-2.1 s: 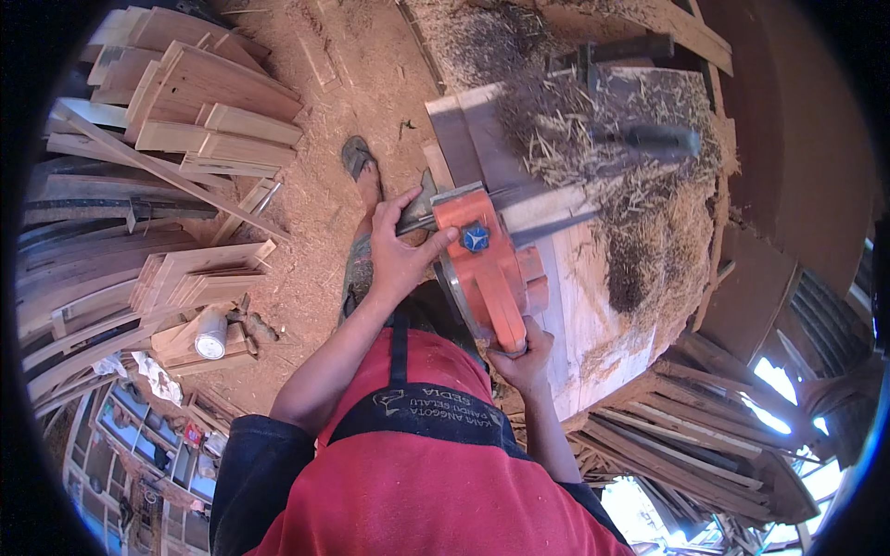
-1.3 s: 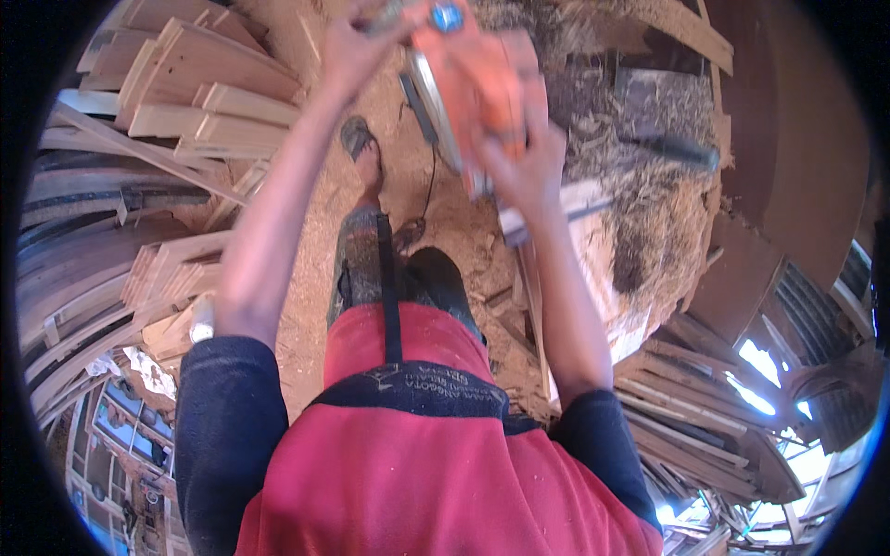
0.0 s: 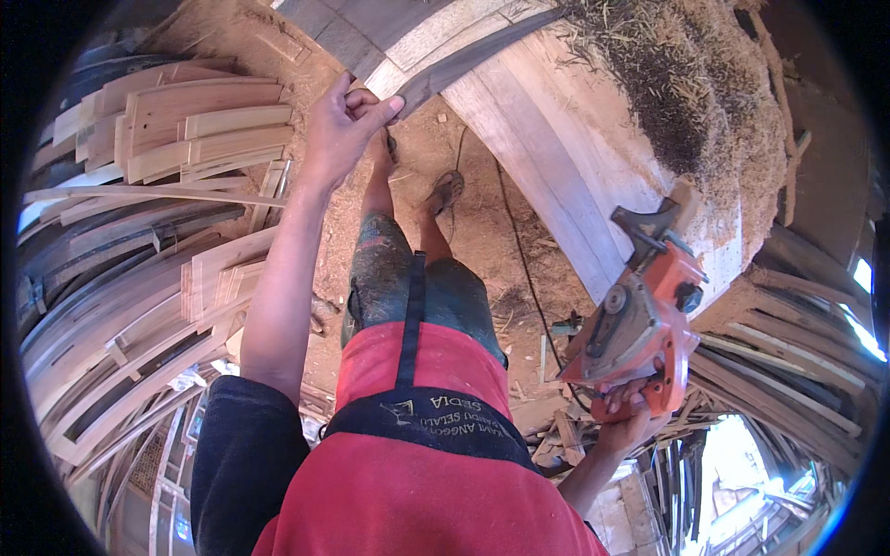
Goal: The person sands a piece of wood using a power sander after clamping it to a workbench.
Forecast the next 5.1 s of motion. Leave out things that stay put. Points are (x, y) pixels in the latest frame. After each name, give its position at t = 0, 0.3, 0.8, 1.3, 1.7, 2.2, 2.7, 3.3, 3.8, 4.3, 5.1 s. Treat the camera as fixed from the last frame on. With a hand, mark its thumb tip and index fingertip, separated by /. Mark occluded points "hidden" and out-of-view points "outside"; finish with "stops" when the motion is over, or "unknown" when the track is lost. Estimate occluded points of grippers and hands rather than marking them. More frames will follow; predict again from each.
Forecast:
orange electric planer: (644, 320) (657, 306) (692, 276) (699, 277) (694, 288) stops
left hand: (398, 101)/(373, 91) (406, 112)/(381, 91) (330, 254)/(312, 236) (299, 128)/(302, 130) (265, 51)/(263, 67) (217, 120)/(219, 133) outside unknown
right hand: (638, 393)/(659, 361) (659, 363)/(663, 354) (698, 307)/(703, 303) (701, 299)/(719, 309) (669, 5)/(713, 27) unknown

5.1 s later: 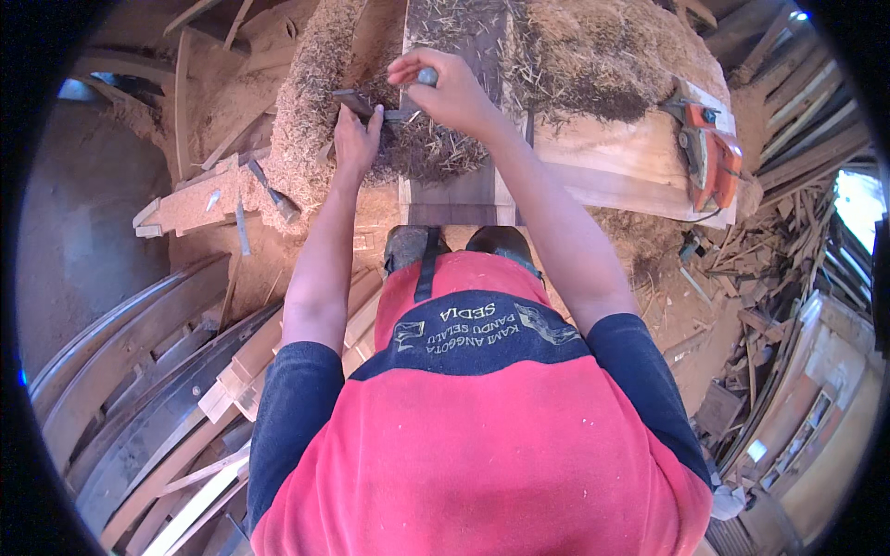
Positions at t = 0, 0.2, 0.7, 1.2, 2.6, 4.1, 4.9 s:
dark wooden plank with pale edges: (463, 97) (463, 97) (463, 97) (463, 97) (463, 97) (463, 97) (463, 76)
metal F-clamp with blue handle: (389, 108) (395, 103) (392, 93) (371, 112) (318, 142) (605, 87) (605, 87)
left hand: (379, 106)/(360, 96) (379, 98)/(361, 87) (372, 93)/(358, 87) (358, 114)/(343, 109) (278, 137)/(264, 125) (392, 130)/(363, 136) (394, 184)/(383, 183)
right hand: (415, 91)/(396, 77) (423, 93)/(406, 78) (567, 181)/(571, 172) (550, 279)/(554, 274) (368, 136)/(360, 112) (623, 193)/(619, 189) (494, 253)/(504, 211)

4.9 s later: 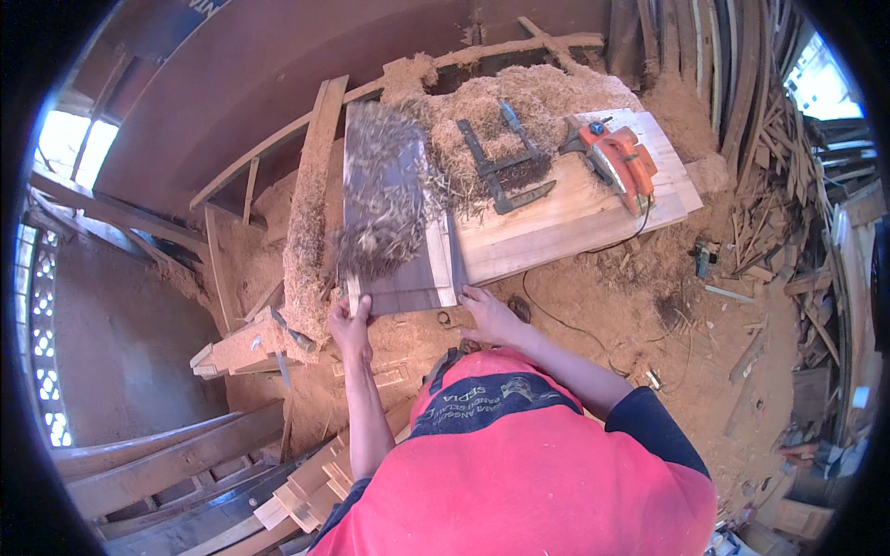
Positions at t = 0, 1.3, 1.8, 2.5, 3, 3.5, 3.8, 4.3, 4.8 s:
dark wooden plank with pale edges: (394, 208) (431, 191) (436, 194) (407, 192) (376, 235) (404, 309) (442, 318) (476, 289) (481, 292)
left hand: (366, 299)/(361, 301) (451, 263)/(415, 217) (452, 261)/(423, 207) (394, 174)/(390, 175) (368, 230)/(360, 222) (389, 347)/(386, 342) (368, 357)/(383, 352) (430, 336)/(448, 341) (416, 344)/(441, 345)
right hand: (462, 334)/(461, 298) (504, 335)/(502, 325) (525, 338)/(525, 330) (549, 349)/(549, 343) (518, 333)/(517, 330) (509, 330)/(517, 321) (562, 337)/(574, 325) (596, 273)/(605, 262) (518, 136)/(528, 133)

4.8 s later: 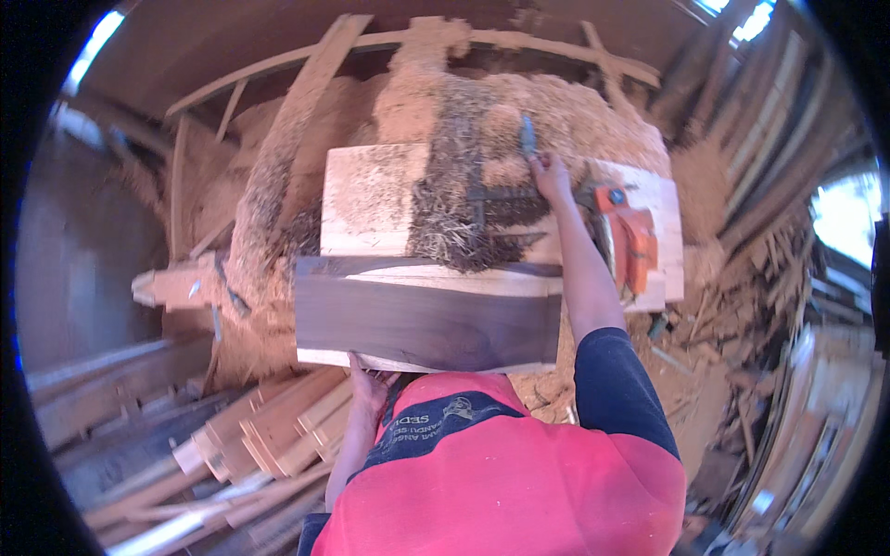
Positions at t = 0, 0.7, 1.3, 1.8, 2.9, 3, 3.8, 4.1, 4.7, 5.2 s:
dark wooden plank with pale edges: (428, 314) (435, 292) (436, 275) (441, 270) (427, 280) (427, 278) (443, 270) stops
metal F-clamp with blue handle: (508, 192) (560, 134) (543, 192) (573, 208) (482, 236) (475, 237) (276, 222) (291, 225) (313, 247) (338, 239)
left hand: (349, 351)/(375, 351) (365, 337)/(387, 333) (379, 316)/(399, 310) (373, 307)/(392, 306) (386, 317)/(396, 323) (388, 319)/(394, 327) (239, 218)/(234, 222) (256, 221)/(249, 219) (282, 244)/(279, 242) (298, 238)/(291, 237)
right hand: (529, 160)/(540, 159) (563, 105)/(584, 93) (586, 160)/(599, 138) (594, 179)/(610, 156) (492, 236)/(499, 208) (483, 239)/(490, 210) (271, 214)/(274, 203) (296, 216)/(294, 205) (317, 241)/(312, 230) (343, 238)/(340, 224)

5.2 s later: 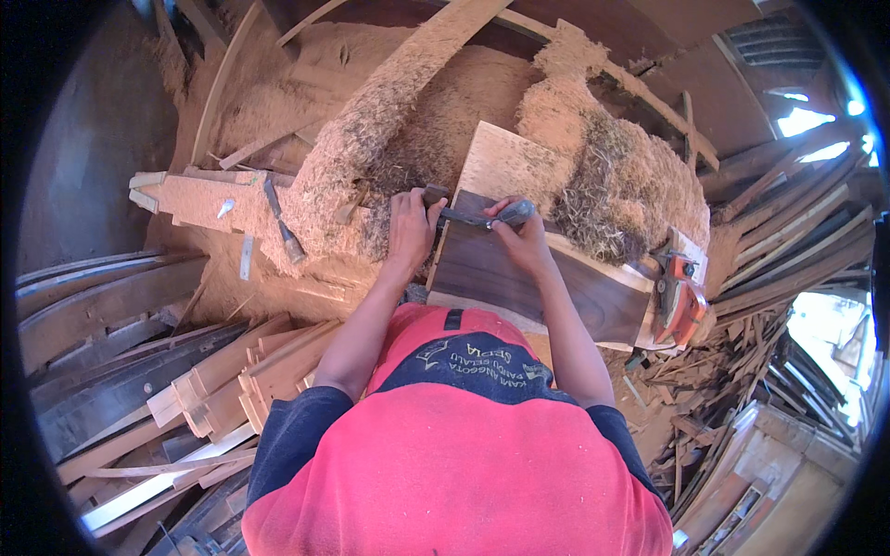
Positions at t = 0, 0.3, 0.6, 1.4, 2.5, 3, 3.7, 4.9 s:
metal F-clamp with blue handle: (469, 217) (468, 215) (483, 222) (480, 222) (453, 208) (453, 208) (453, 208) (466, 210)
left hand: (441, 203)/(426, 197) (442, 209)/(425, 201) (457, 211)/(442, 202) (455, 209)/(435, 201) (438, 250)/(419, 228) (443, 247)/(418, 222) (428, 229)/(407, 204) (440, 214)/(421, 188)
right hand: (494, 224)/(498, 210) (494, 225)/(501, 211) (528, 238)/(539, 211) (519, 248)/(531, 224) (632, 327)/(639, 334) (622, 327)/(628, 331) (535, 277)/(553, 228) (482, 200)/(484, 210)

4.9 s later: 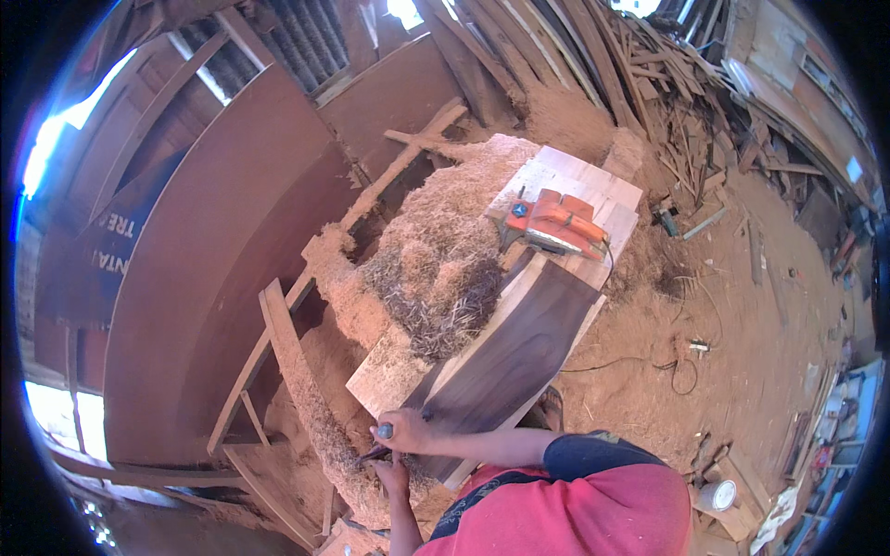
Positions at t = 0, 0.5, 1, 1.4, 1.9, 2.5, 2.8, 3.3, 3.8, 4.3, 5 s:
orange electric planer: (556, 225) (556, 225) (556, 223) (540, 231) (534, 232) (549, 228) (573, 225) (596, 290) (609, 316) (605, 297) (570, 350)
left hand: (397, 446)/(378, 447) (431, 467)/(406, 474) (540, 455)/(520, 455) (562, 466)/(567, 470) (639, 461)/(644, 468) (595, 415)/(595, 413) (614, 280)/(594, 275) (630, 303)/(606, 282) (628, 336)/(606, 350) (605, 324)/(596, 359) (563, 385)/(555, 411)
right hand: (372, 437)/(384, 434) (507, 306)/(507, 282) (566, 246)/(564, 217) (544, 250)/(538, 229) (535, 249)/(527, 231) (542, 215)/(549, 227) (594, 209)/(597, 226) (626, 285)/(613, 298) (647, 298)/(632, 291) (641, 268)/(628, 263) (604, 330)/(584, 329)

